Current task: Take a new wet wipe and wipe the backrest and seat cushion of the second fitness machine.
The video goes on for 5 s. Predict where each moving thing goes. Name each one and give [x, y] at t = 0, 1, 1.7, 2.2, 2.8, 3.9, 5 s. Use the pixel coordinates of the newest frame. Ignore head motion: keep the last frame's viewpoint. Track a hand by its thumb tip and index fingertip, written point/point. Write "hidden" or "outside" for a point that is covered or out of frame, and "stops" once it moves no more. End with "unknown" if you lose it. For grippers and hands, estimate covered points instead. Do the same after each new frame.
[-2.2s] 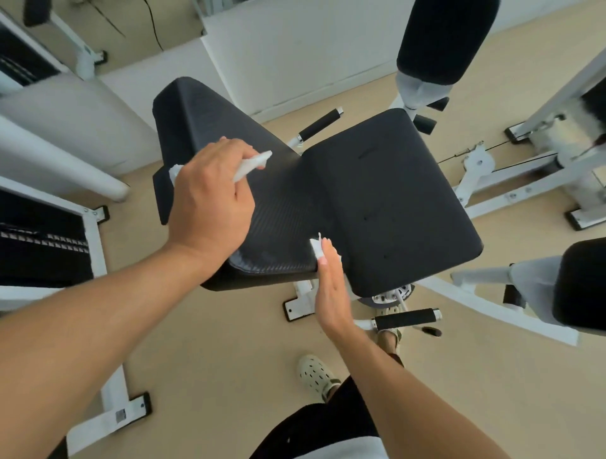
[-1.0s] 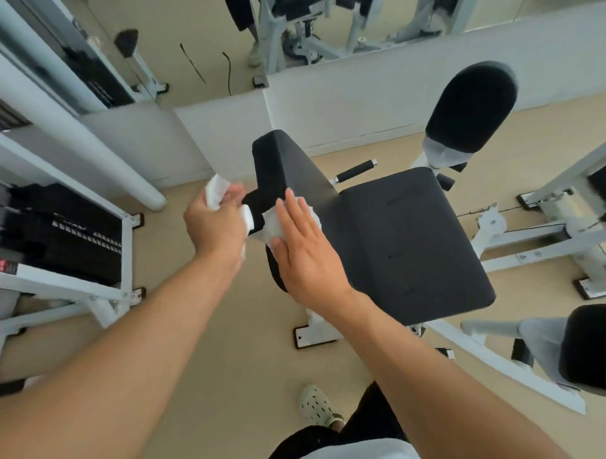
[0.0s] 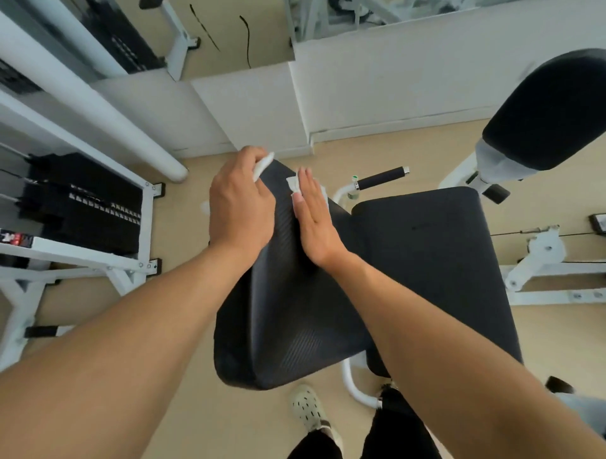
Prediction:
crumpled white wet wipe: [258, 168] [269, 156] [332, 288] [398, 362] [397, 374] [388, 379] [397, 326]
folded white wet wipe: [303, 189] [323, 328] [439, 389] [429, 368] [392, 273] [384, 319] [378, 270]
left hand: [247, 180]/[263, 157] [252, 168]/[272, 156] [359, 292]/[383, 293] [399, 375]/[401, 349] [400, 388]/[401, 361] [392, 388]/[388, 361] [412, 323]/[410, 297]
right hand: [300, 198]/[305, 176] [313, 339]/[325, 305] [436, 379]/[441, 383] [440, 399]/[424, 386] [396, 286]/[388, 267] [389, 332]/[374, 310] [379, 275]/[364, 258]

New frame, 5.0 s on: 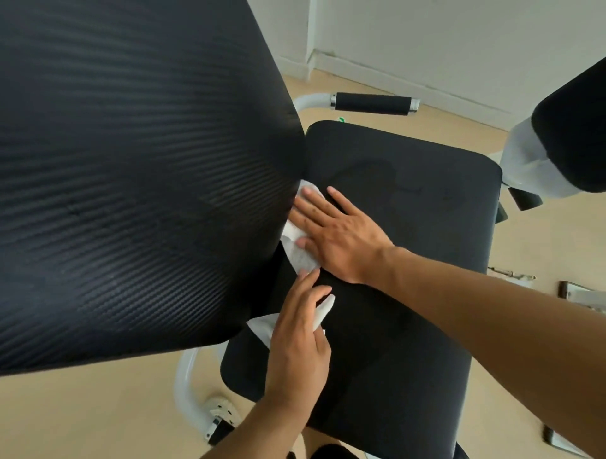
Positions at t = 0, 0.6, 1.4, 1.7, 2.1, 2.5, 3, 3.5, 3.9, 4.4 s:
crumpled white wet wipe: [289, 324] [294, 299] [293, 301] [295, 300] [295, 301] [302, 297] [301, 296] [283, 333] [228, 394] [193, 428]
folded white wet wipe: [303, 227] [353, 200] [398, 210] [397, 221] [477, 167] [432, 248] [403, 390] [351, 358] [376, 301] [324, 342]
left hand: [315, 327]/[331, 286] [320, 299]/[326, 258] [321, 296]/[332, 260] [320, 294]/[332, 261] [322, 294]/[336, 264] [326, 297]/[349, 267] [328, 296]/[349, 267] [311, 328]/[329, 296] [234, 404]/[232, 362] [191, 442]/[194, 397]
right hand: [302, 235]/[292, 202] [364, 217]/[347, 187] [406, 229]/[388, 201] [397, 244]/[383, 215] [481, 176]/[474, 149] [443, 274]/[422, 244] [408, 446]/[388, 388] [352, 388]/[336, 348] [360, 303]/[371, 263] [313, 349]/[325, 304]

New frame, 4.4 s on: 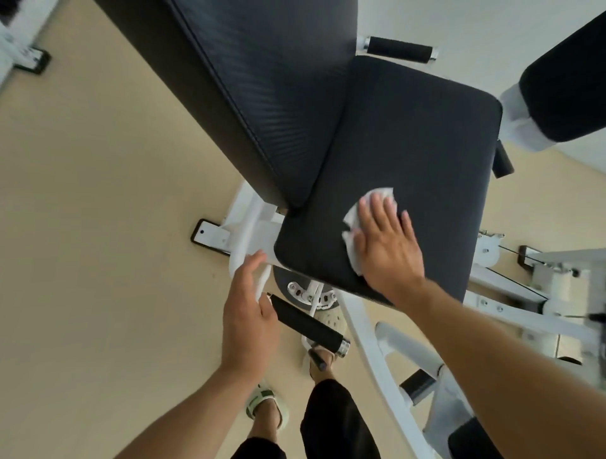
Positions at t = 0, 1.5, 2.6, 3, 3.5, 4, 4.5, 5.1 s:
crumpled white wet wipe: [262, 281] [366, 195] [365, 164] [365, 165] [356, 206] [322, 232] [228, 287] [217, 320]
folded white wet wipe: [365, 225] [440, 113] [490, 135] [496, 110] [411, 283] [387, 147] [346, 279] [315, 322]
left hand: [258, 295]/[265, 255] [381, 200]/[395, 156] [373, 167]/[384, 122] [375, 164]/[386, 122] [369, 210]/[387, 163] [318, 242]/[322, 195] [225, 302]/[219, 253] [215, 332]/[209, 286]
right hand: [360, 227]/[365, 199] [423, 133]/[424, 109] [480, 141]/[500, 120] [493, 103]/[504, 99] [403, 320]/[396, 278] [360, 180]/[374, 144] [341, 309]/[332, 278] [299, 330]/[310, 293]

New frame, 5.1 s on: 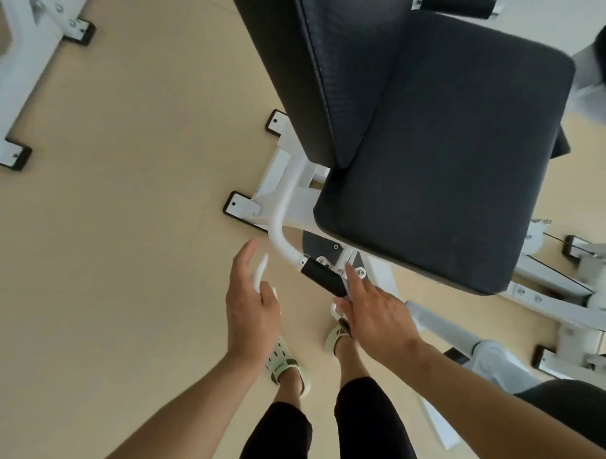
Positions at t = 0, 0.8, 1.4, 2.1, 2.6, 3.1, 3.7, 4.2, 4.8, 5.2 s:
crumpled white wet wipe: [259, 274] [268, 283] [285, 280] [337, 253] [439, 144] [431, 41] [418, 25] [419, 29] [422, 23] [423, 21]
folded white wet wipe: [352, 287] [403, 325] [401, 273] [398, 220] [492, 117] [497, 54] outside outside [442, 3] [474, 4]
left hand: [257, 287]/[253, 241] [265, 295]/[258, 250] [284, 296]/[277, 248] [331, 266]/[335, 214] [445, 156]/[482, 97] [441, 47]/[468, 10] [426, 28]/outside [423, 37]/outside [426, 32]/outside [424, 32]/outside
right hand: [336, 293]/[348, 259] [412, 303]/[396, 277] [326, 247]/[314, 205] [392, 240]/[395, 196] [480, 114]/[501, 84] [494, 48]/[505, 26] outside [428, 2]/outside outside [470, 2]/[477, 13]

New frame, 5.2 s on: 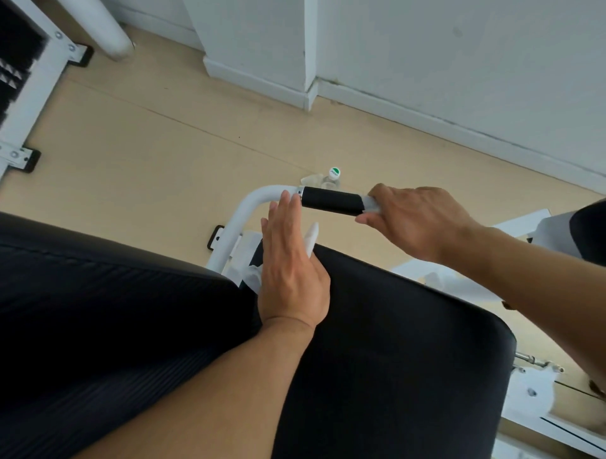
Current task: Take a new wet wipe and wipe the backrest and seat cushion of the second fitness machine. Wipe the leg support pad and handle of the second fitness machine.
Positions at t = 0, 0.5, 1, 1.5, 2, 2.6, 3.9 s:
crumpled white wet wipe: [282, 260] [282, 260] [282, 259] [280, 259] [283, 253] outside hidden
folded white wet wipe: [371, 203] [340, 200] [373, 230] [413, 266] [461, 310] [410, 391] hidden
left hand: [299, 253]/[296, 195] [298, 252]/[285, 195] [299, 252]/[284, 196] [300, 252]/[288, 195] [296, 248]/[297, 198] outside unknown
right hand: [360, 211]/[382, 207] [328, 214]/[331, 172] [296, 204]/[282, 153] [297, 201]/[288, 154] [465, 319]/[465, 272] [402, 400]/[439, 353] unknown

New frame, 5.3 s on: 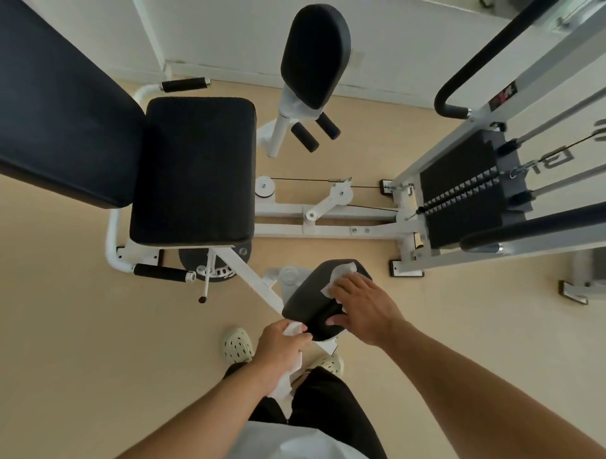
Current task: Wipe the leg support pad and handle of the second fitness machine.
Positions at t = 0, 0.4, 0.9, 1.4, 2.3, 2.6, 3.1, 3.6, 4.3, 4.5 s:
crumpled white wet wipe: [289, 360] [292, 363] [260, 283] [267, 269] [284, 244] [289, 242] [281, 249] [277, 256] [276, 247] [274, 245]
folded white wet wipe: [339, 279] [322, 293] [329, 297] [313, 292] [306, 270] [314, 272] [314, 270] [314, 286] [317, 281] [295, 251]
black oval leg support pad: [324, 299] [296, 306] [286, 296] [268, 299] [252, 287] [253, 287] [257, 293] [258, 299] [259, 290] [267, 289]
left hand: [310, 333]/[308, 329] [289, 323]/[287, 330] [267, 267]/[266, 275] [270, 258]/[276, 266] [291, 237]/[293, 253] [296, 235]/[298, 246] [287, 243]/[289, 256] [279, 252]/[287, 264] [281, 237]/[284, 246] [276, 238]/[273, 232]
right hand: [327, 321]/[326, 289] [306, 309]/[323, 296] [315, 281]/[305, 275] [313, 278]/[306, 258] [311, 264]/[289, 269] [318, 266]/[306, 249] [318, 265]/[308, 246] [322, 291]/[308, 278] [317, 287]/[313, 260] [294, 237]/[284, 246]

